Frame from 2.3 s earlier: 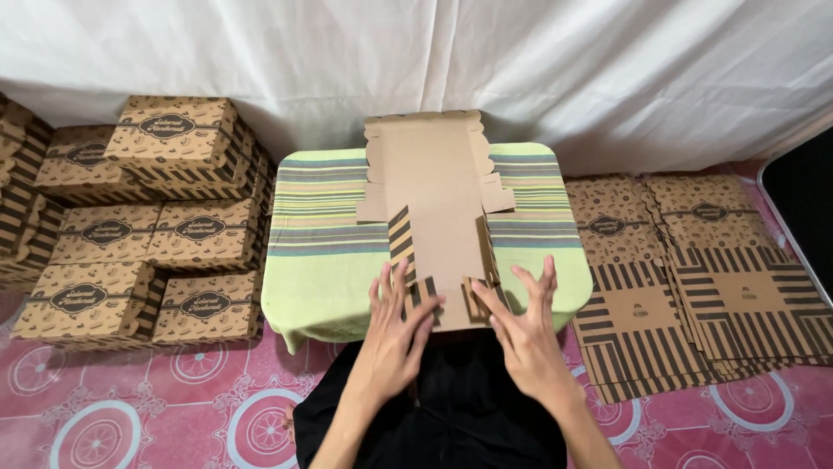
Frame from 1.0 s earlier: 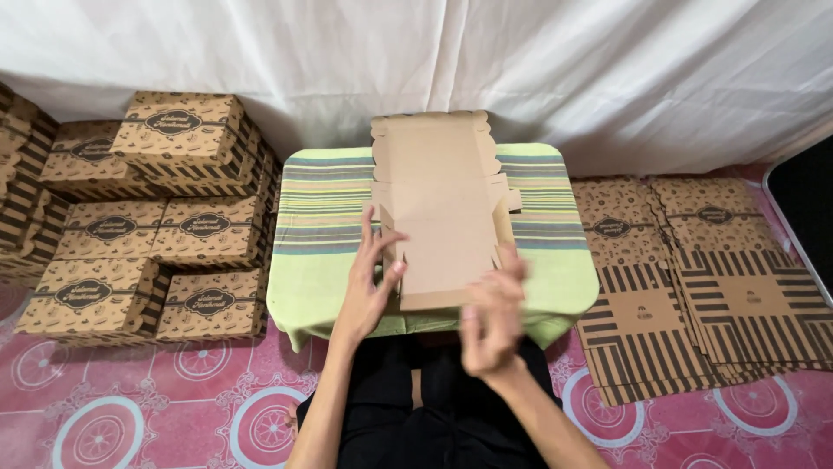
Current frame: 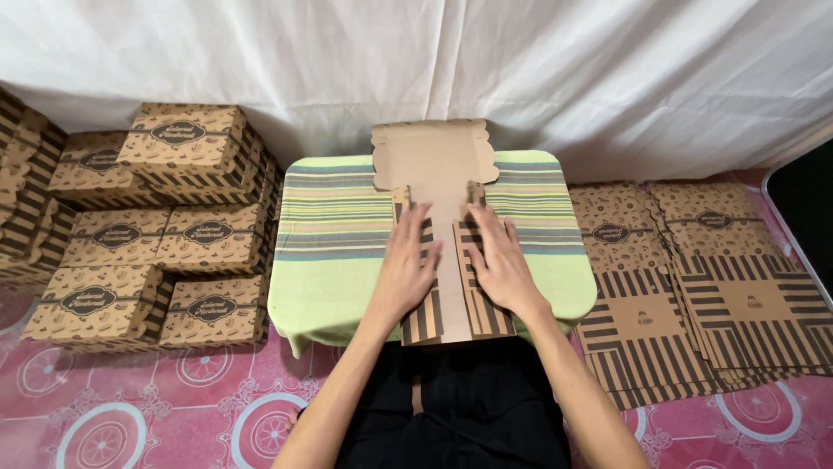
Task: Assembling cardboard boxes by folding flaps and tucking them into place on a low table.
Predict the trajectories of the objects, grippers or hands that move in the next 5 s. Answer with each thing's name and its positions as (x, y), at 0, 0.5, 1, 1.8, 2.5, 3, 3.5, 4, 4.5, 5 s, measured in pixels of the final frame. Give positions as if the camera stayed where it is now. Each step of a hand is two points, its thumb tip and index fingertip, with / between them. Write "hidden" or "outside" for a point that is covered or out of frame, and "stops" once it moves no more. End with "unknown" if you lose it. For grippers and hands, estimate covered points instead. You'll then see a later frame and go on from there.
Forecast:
left hand: (441, 240)/(428, 200) (464, 236)/(437, 195) (467, 236)/(447, 194) (469, 226)/(462, 194) (461, 227)/(448, 180) (468, 234)/(458, 212) (459, 188)/(451, 154) (450, 180)/(434, 154) (433, 227)/(421, 186) (419, 356)/(415, 325)
right hand: (470, 246)/(468, 204) (462, 240)/(472, 210) (459, 241)/(472, 208) (463, 182)/(468, 160) (436, 179)/(442, 163) (387, 160)/(394, 148) (461, 190)/(464, 164) (458, 194)/(465, 164) (484, 201)/(477, 165) (499, 342)/(501, 314)

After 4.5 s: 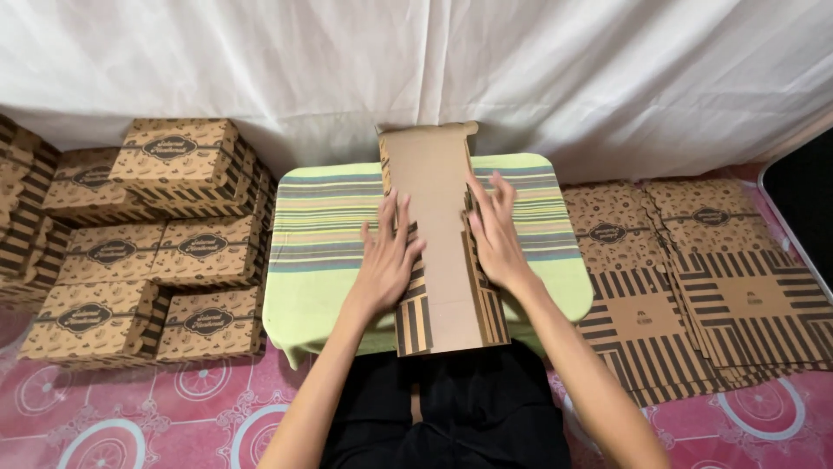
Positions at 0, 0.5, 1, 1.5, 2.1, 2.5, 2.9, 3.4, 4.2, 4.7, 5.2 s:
left hand: (422, 235)/(409, 193) (411, 366)/(407, 334) (393, 287)/(412, 269) (384, 280)/(401, 265) (387, 278)/(392, 263) (387, 278)/(392, 262) (387, 277)/(391, 263) (389, 276)/(393, 262) (389, 277)/(393, 261) (390, 278)/(395, 261) (479, 274)/(471, 233)
right hand: (473, 207)/(465, 171) (492, 348)/(493, 320) (493, 285)/(488, 249) (496, 264)/(483, 242) (516, 266)/(512, 237) (514, 270)/(506, 259) (490, 278)/(501, 262) (496, 275)/(505, 261) (502, 273)/(506, 260) (504, 270)/(515, 252) (495, 275)/(500, 270)

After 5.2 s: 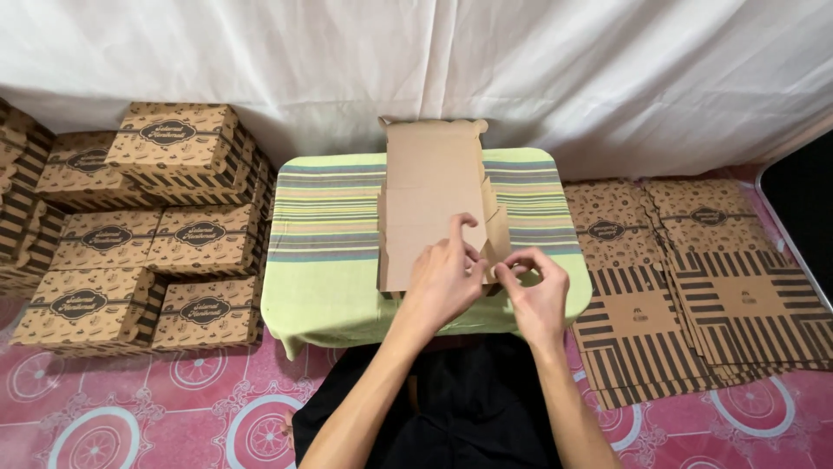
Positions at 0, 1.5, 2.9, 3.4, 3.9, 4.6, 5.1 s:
left hand: (481, 267)/(473, 227) (375, 254)/(361, 234) (392, 291)/(381, 248) (393, 292)/(383, 247) (392, 294)/(383, 250) (390, 295)/(383, 246) (389, 296)/(376, 241)
right hand: (497, 269)/(501, 264) (508, 256)/(521, 223) (396, 301)/(393, 297) (397, 297)/(396, 295) (394, 299)/(393, 297) stops

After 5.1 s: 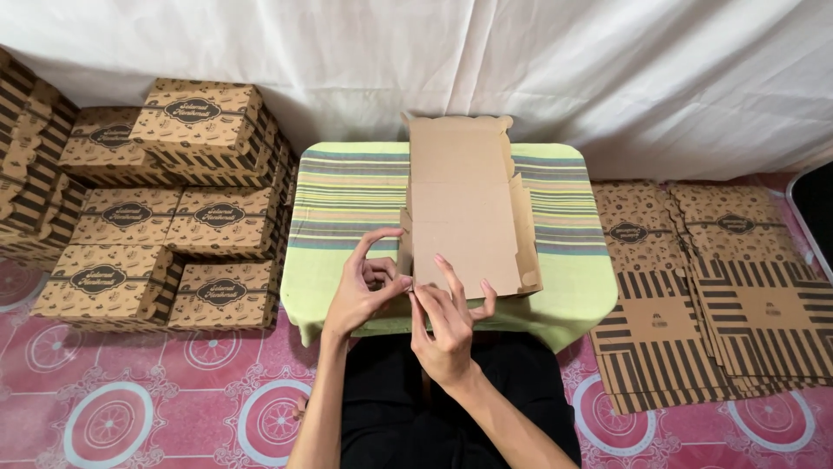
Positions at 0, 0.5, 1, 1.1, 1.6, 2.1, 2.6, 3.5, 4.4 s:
left hand: (410, 286)/(400, 230) (409, 276)/(402, 235) (406, 275)/(400, 229) (403, 272)/(396, 227) (414, 274)/(393, 224) (410, 264)/(406, 230) (418, 259)/(412, 207) (412, 222)/(403, 200) (410, 215)/(418, 201)
right hand: (414, 290)/(409, 288) (430, 280)/(425, 288) (416, 276)/(411, 274) (414, 277)/(410, 270) (420, 277)/(403, 269) (441, 261)/(428, 246) (513, 261)/(523, 206) (521, 248)/(525, 204) (535, 233)/(542, 203)

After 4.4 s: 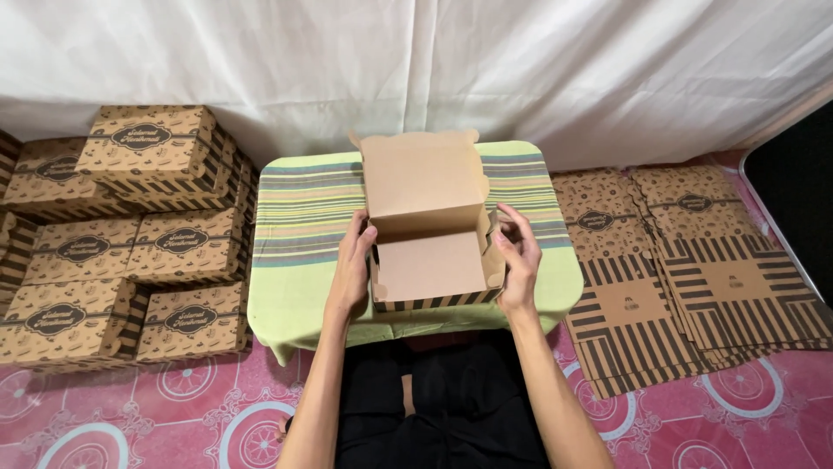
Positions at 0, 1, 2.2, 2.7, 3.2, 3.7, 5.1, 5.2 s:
right hand: (495, 233)/(501, 202) (493, 231)/(494, 218) (467, 224)/(491, 229) (472, 230)/(494, 219) (483, 227)/(493, 210) (486, 232)/(488, 214) (487, 236)/(491, 218) (489, 238)/(496, 216)

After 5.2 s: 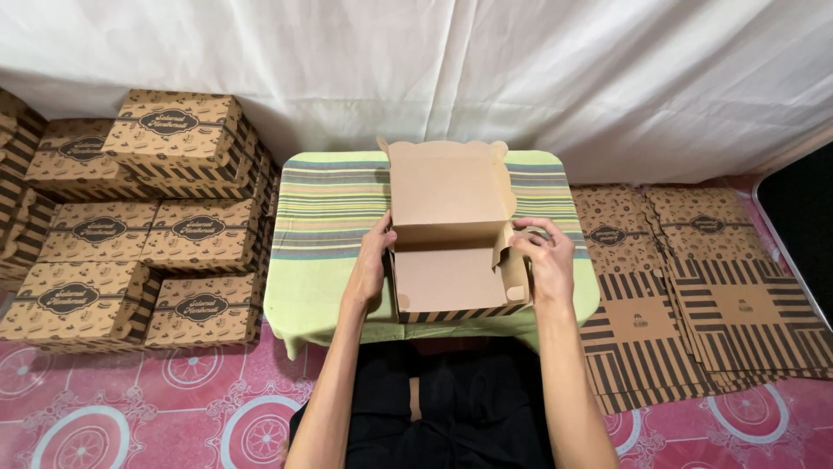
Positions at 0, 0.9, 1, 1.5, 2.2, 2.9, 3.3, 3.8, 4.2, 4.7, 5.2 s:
left hand: (394, 233)/(394, 208) (390, 235)/(390, 211) (391, 236)/(391, 210) (392, 233)/(392, 208) (391, 231)/(390, 202) (397, 224)/(403, 209) (455, 220)/(455, 205) (493, 263)/(503, 234) (492, 255)/(505, 231) (494, 259)/(508, 234) (491, 256)/(500, 235)
right hand: (507, 243)/(515, 221) (506, 238)/(510, 221) (507, 237)/(509, 226) (507, 237)/(509, 223) (506, 233)/(507, 221) (503, 230)/(514, 209) (506, 226)/(527, 204) (509, 228)/(517, 215) (537, 224)/(526, 209) (516, 232)/(514, 215) (499, 225)/(513, 202)

